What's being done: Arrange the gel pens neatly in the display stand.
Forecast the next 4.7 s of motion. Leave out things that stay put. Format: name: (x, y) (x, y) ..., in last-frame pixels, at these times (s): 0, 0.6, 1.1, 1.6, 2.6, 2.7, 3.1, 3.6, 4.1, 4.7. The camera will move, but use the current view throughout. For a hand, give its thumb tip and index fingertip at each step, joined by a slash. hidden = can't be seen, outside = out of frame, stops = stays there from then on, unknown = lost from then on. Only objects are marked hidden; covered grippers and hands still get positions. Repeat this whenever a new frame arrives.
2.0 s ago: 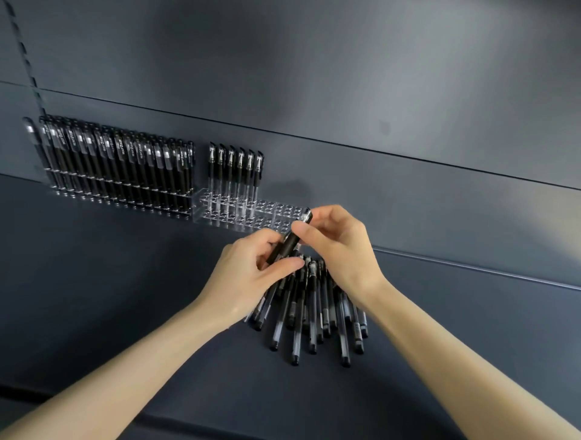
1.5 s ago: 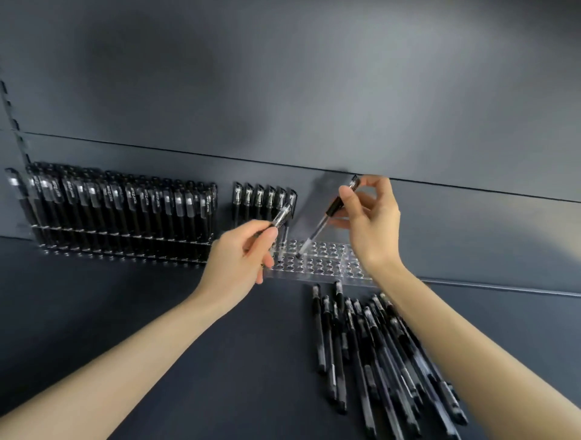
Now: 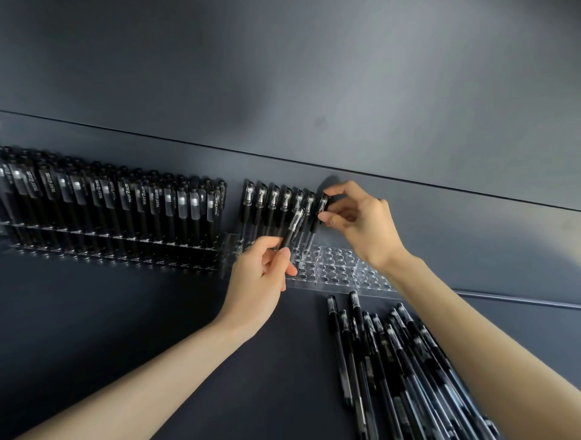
black gel pen: (284, 245) (324, 246) (342, 211) (324, 226) stops
black gel pen: hidden hidden hidden hidden hidden hidden hidden (339, 378) (380, 319) (363, 251)
black gel pen: hidden hidden hidden hidden hidden hidden hidden (333, 375) (375, 332) (327, 254)
left hand: (285, 247)/(292, 244) (313, 268)/(324, 268) (299, 284)/(296, 265) (300, 283)/(296, 264) (324, 292)/(312, 282) (346, 303)/(329, 290) (385, 353)/(331, 310) (382, 359)/(337, 368) (412, 325)/(394, 328) (340, 250)/(344, 260)
right hand: (320, 213)/(323, 195) (335, 232)/(345, 210) (352, 191)/(367, 171) (329, 213)/(334, 193) (352, 233)/(354, 214) (364, 248)/(362, 236) (391, 335)/(375, 306) (395, 337)/(377, 310) (404, 301)/(404, 296) (375, 219)/(390, 200)

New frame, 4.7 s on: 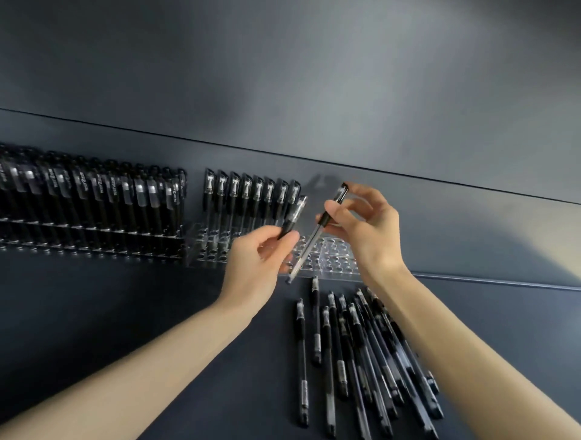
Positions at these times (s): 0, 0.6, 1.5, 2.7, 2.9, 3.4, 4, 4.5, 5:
black gel pen: (318, 232) (308, 200) (299, 215) stops
black gel pen: (282, 236) (263, 222) (292, 239) (308, 216) stops
black gel pen: hidden hidden hidden hidden hidden hidden (305, 355) (348, 289) (370, 222)
black gel pen: hidden hidden hidden hidden hidden hidden (294, 351) (308, 348) (311, 253)
left hand: (295, 232)/(298, 241) (264, 218)/(268, 235) (292, 245)/(300, 243) (290, 271)/(281, 253) (290, 272)/(281, 253) (296, 273)/(281, 260) (326, 317)/(297, 302) (348, 295)/(349, 309) (339, 226)/(337, 243)
right hand: (327, 201)/(341, 184) (311, 181)/(326, 164) (302, 213)/(308, 203) (313, 200)/(316, 183) (315, 202)/(316, 184) (329, 213)/(331, 197) (353, 315)/(340, 290) (370, 290)/(363, 270) (380, 202)/(383, 192)

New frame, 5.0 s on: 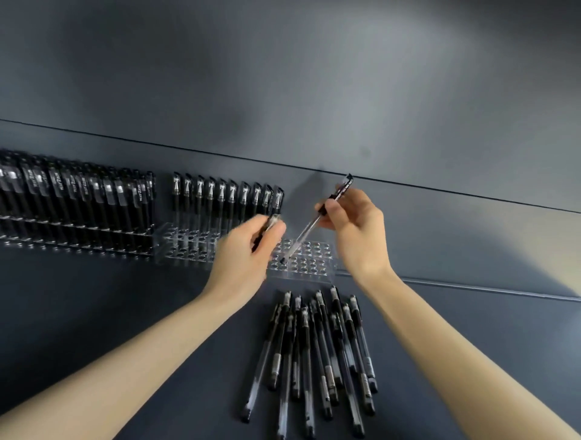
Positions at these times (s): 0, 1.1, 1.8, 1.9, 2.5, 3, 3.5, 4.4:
black gel pen: (316, 220) (283, 217) stops
black gel pen: (255, 247) (237, 235) (285, 235) (286, 235) (303, 202) (293, 219) stops
black gel pen: (261, 363) (261, 363) (261, 363) (261, 363) (261, 363) (261, 363) (261, 363) (251, 353)
left hand: (283, 222)/(283, 239) (243, 220)/(244, 240) (280, 251)/(286, 252) (283, 254)/(285, 254) (275, 274)/(268, 257) (275, 273)/(267, 258) (295, 283)/(276, 274) (278, 316)/(259, 332)
right hand: (328, 200)/(329, 191) (291, 211)/(289, 189) (292, 217)/(297, 197) (291, 218)/(296, 194) (311, 185)/(317, 169) (299, 206)/(300, 190) (319, 241)/(314, 237) (311, 323)/(306, 294)

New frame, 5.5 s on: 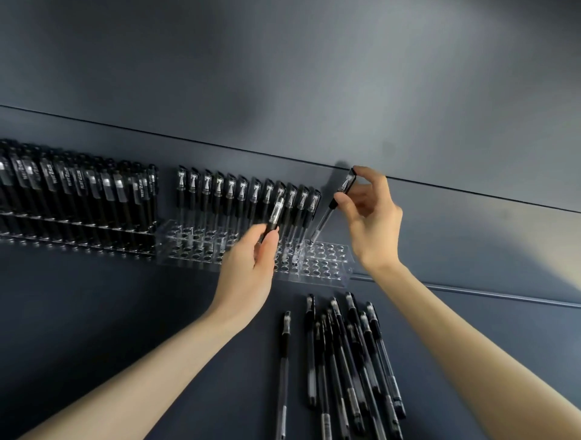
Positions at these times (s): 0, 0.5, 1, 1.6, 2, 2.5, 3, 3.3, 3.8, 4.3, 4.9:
black gel pen: (331, 209) (318, 222) stops
black gel pen: (268, 236) (270, 237) (303, 244) (353, 207) (337, 213) (328, 226) stops
black gel pen: hidden hidden hidden hidden hidden hidden hidden (304, 368) (312, 315) (360, 246) (356, 206)
black gel pen: (283, 375) (283, 375) (283, 375) (283, 375) (283, 375) (283, 375) (283, 375) (289, 378) (269, 353) (295, 271) (284, 251)
left hand: (275, 229)/(284, 236) (274, 233)/(281, 238) (298, 248)/(310, 257) (299, 277)/(295, 249) (295, 280)/(290, 260) (300, 278)/(295, 254) (333, 327)/(292, 294) (328, 337)/(297, 303) (323, 310)/(324, 319) (328, 251)/(327, 267) (298, 240)/(299, 250)
right hand: (339, 191)/(351, 169) (329, 212)/(326, 190) (317, 222)/(323, 206) (365, 186)/(379, 173) (345, 192)/(354, 178) (336, 212)/(338, 194) (340, 289)/(336, 281) (331, 324)/(323, 299) (333, 304)/(329, 284) (377, 219)/(383, 208) (368, 196)/(373, 164)

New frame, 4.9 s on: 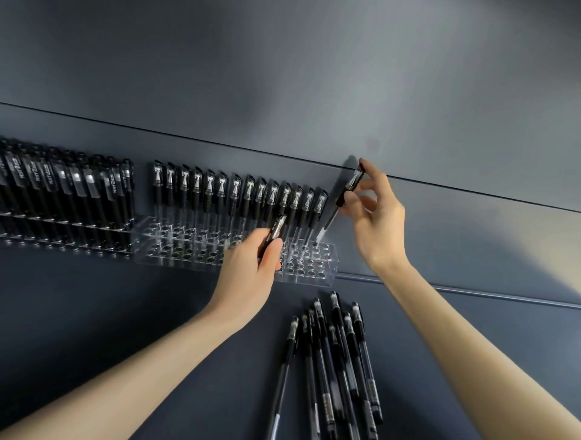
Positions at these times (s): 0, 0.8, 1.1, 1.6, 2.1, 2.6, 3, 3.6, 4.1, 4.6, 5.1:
black gel pen: (340, 203) (323, 224) stops
black gel pen: (264, 249) (294, 244) (309, 250) (352, 210) (337, 221) (334, 227) stops
black gel pen: hidden hidden hidden hidden hidden hidden hidden (294, 375) (253, 362) (143, 270) (144, 184)
black gel pen: (283, 378) (283, 378) (283, 378) (283, 378) (283, 378) (283, 378) (283, 378) (286, 383) (235, 377) (92, 291) (50, 223)
left hand: (277, 238)/(280, 249) (293, 251)/(303, 265) (305, 260)/(311, 259) (297, 282)/(293, 264) (297, 282)/(294, 264) (304, 281)/(298, 257) (323, 315)/(292, 287) (308, 357)/(290, 338) (267, 351)/(245, 352) (134, 268)/(136, 261) (72, 210)/(82, 212)
right hand: (352, 193)/(357, 160) (329, 209)/(333, 203) (326, 223)/(339, 207) (365, 184)/(375, 177) (344, 198)/(349, 184) (344, 207)/(346, 193) (342, 270)/(337, 263) (317, 332)/(310, 301) (297, 312)/(296, 292) (164, 233)/(191, 219) (160, 162)/(166, 128)

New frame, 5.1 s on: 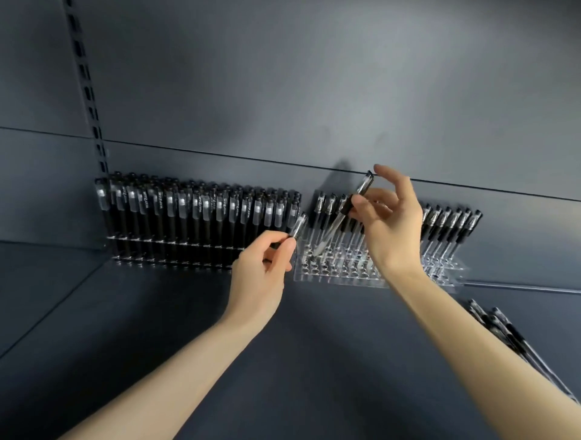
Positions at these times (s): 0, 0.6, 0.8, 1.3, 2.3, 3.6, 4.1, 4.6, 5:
black gel pen: (343, 214) (322, 212) (315, 225) stops
black gel pen: (283, 251) (285, 242) (287, 243) (293, 247) (336, 215) (317, 227) stops
pair of black gel pens: hidden hidden hidden hidden hidden hidden (502, 366) (523, 369) (505, 345)
left hand: (292, 239)/(298, 241) (289, 239)/(293, 228) (290, 242)/(294, 230) (293, 251)/(299, 244) (319, 283)/(306, 261) (462, 338)/(437, 326) (526, 352)/(485, 340) (529, 363)/(513, 362) (511, 324)/(506, 356)
right hand: (355, 196)/(371, 168) (328, 198)/(332, 175) (322, 211)/(322, 190) (329, 211)/(329, 194) (339, 193)/(351, 179) (461, 294)/(455, 295) (512, 338)/(486, 310) (513, 338)/(486, 312) (521, 315)/(500, 295)

